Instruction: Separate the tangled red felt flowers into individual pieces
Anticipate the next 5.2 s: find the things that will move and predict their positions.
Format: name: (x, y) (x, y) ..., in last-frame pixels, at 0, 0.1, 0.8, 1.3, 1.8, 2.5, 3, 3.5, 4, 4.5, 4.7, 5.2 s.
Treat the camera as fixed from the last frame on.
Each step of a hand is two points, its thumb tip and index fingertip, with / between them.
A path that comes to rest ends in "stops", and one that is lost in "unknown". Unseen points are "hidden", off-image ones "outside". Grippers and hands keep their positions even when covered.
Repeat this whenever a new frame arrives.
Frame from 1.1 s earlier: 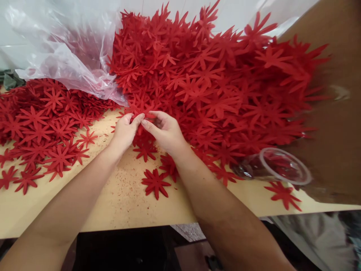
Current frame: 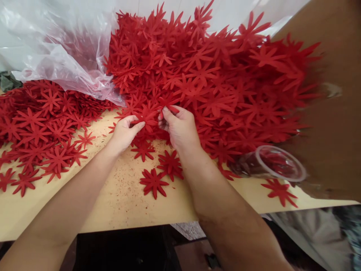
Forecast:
stack of red felt flowers: (147, 116) (147, 115) (147, 115) (144, 114) (143, 112) (147, 116) (138, 114) (145, 108) (143, 111) (137, 112) (139, 112) (146, 113)
left hand: (148, 122)/(145, 123) (147, 121)/(144, 122) (144, 120)/(141, 117) (146, 114)/(142, 119) (144, 120)/(144, 119) (148, 124)/(146, 123) (142, 116)/(137, 125) (148, 119)/(147, 117) (142, 120)/(141, 117) (140, 115)/(141, 120) (144, 114)/(142, 123) (142, 122)/(139, 112)
right hand: (160, 104)/(161, 114) (160, 104)/(161, 116) (155, 113)/(157, 114) (161, 102)/(158, 122) (153, 110)/(153, 115) (154, 111)/(154, 111) (145, 118)/(147, 109) (147, 116)/(143, 118) (145, 116)/(139, 116) (146, 115)/(143, 113) (143, 119)/(143, 117) (164, 109)/(166, 95)

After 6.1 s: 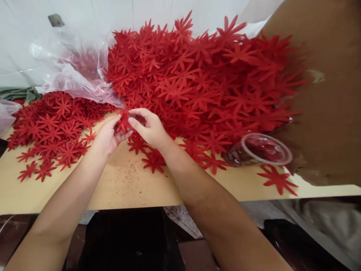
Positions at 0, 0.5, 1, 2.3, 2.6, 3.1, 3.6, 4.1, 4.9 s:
stack of red felt flowers: (124, 121) (126, 118) (131, 117) (128, 117) (132, 118) (130, 118) (128, 120) (132, 120) (135, 122)
left hand: (122, 116)/(127, 116) (133, 122)/(134, 119) (136, 122)/(137, 125) (129, 117)/(129, 122) (132, 124)/(131, 123) (138, 125)/(134, 120) (128, 120)/(129, 121) (132, 123)/(132, 122) (134, 126)/(133, 125)
right hand: (128, 118)/(128, 115) (129, 120)/(130, 118) (137, 110)/(143, 119) (141, 108)/(144, 122) (135, 112)/(141, 121) (133, 113)/(135, 121) (143, 108)/(145, 115) (140, 108)/(144, 117) (147, 120)/(142, 112)

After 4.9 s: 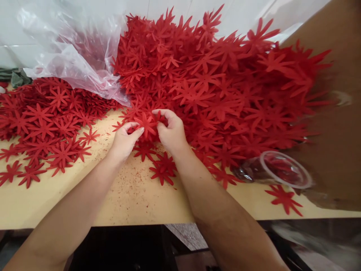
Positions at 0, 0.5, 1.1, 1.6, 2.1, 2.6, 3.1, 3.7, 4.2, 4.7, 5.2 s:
stack of red felt flowers: (146, 124) (138, 124) (142, 127) (139, 122) (145, 120) (145, 122) (140, 123) (138, 123) (136, 122) (144, 124) (146, 120)
left hand: (145, 129)/(143, 127) (145, 128)/(142, 130) (146, 126)/(143, 132) (142, 122)/(147, 125) (145, 124)/(144, 127) (145, 126)/(144, 130) (144, 123)/(142, 132) (139, 120)/(140, 127) (140, 126)/(140, 122) (144, 129)/(145, 124) (142, 126)/(140, 130)
right hand: (158, 123)/(153, 113) (138, 128)/(141, 121) (166, 107)/(161, 119) (142, 125)/(142, 130) (146, 118)/(147, 125) (148, 117)/(151, 122) (142, 124)/(146, 126) (168, 106)/(170, 104) (139, 130)/(142, 117) (147, 119)/(145, 118) (167, 111)/(162, 109)

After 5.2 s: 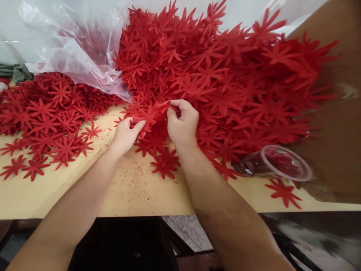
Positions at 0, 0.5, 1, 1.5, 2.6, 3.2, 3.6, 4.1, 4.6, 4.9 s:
stack of red felt flowers: (148, 115) (142, 117) (142, 117) (141, 118) (161, 103) (167, 100) (148, 108) (142, 115) (147, 111) (147, 112)
left hand: (144, 121)/(142, 125) (146, 125)/(146, 120) (142, 121)/(141, 125) (144, 121)/(140, 120) (135, 119)/(136, 114) (140, 122)/(142, 117) (143, 115)/(143, 113) (129, 115)/(128, 112) unknown
right hand: (168, 106)/(163, 103) (144, 118)/(144, 112) (159, 107)/(160, 99) (138, 123)/(141, 124) (159, 104)/(162, 119) (161, 104)/(158, 108) (142, 119)/(140, 119) (152, 110)/(158, 115) (145, 115)/(149, 111) (151, 108)/(153, 106)

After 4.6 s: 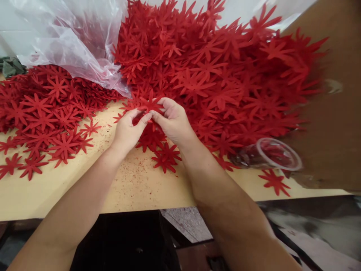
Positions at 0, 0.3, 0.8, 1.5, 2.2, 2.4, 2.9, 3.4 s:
stack of red felt flowers: (149, 105) (148, 107) (134, 103) hidden hidden hidden hidden hidden
stack of red felt flowers: hidden hidden hidden (141, 123) (157, 112) (149, 113) (150, 114) (147, 111)
right hand: (147, 109)/(150, 106) (153, 103)/(154, 101) (179, 91)/(175, 91) (149, 119)/(147, 118) (160, 100)/(163, 107) (150, 108)/(152, 107) (151, 105)/(154, 107) (160, 101)/(160, 101)

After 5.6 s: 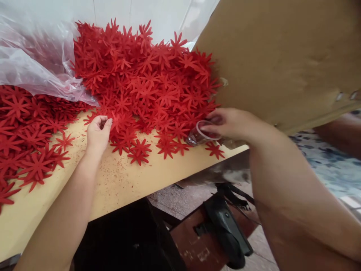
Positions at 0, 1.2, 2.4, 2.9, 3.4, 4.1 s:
stack of red felt flowers: hidden hidden (144, 128) (149, 127) (131, 120) (118, 113)
left hand: (111, 121)/(110, 121) (117, 124)/(115, 116) (99, 123)/(100, 113) (96, 122)/(98, 116) (122, 122)/(122, 118) (118, 123)/(119, 124)

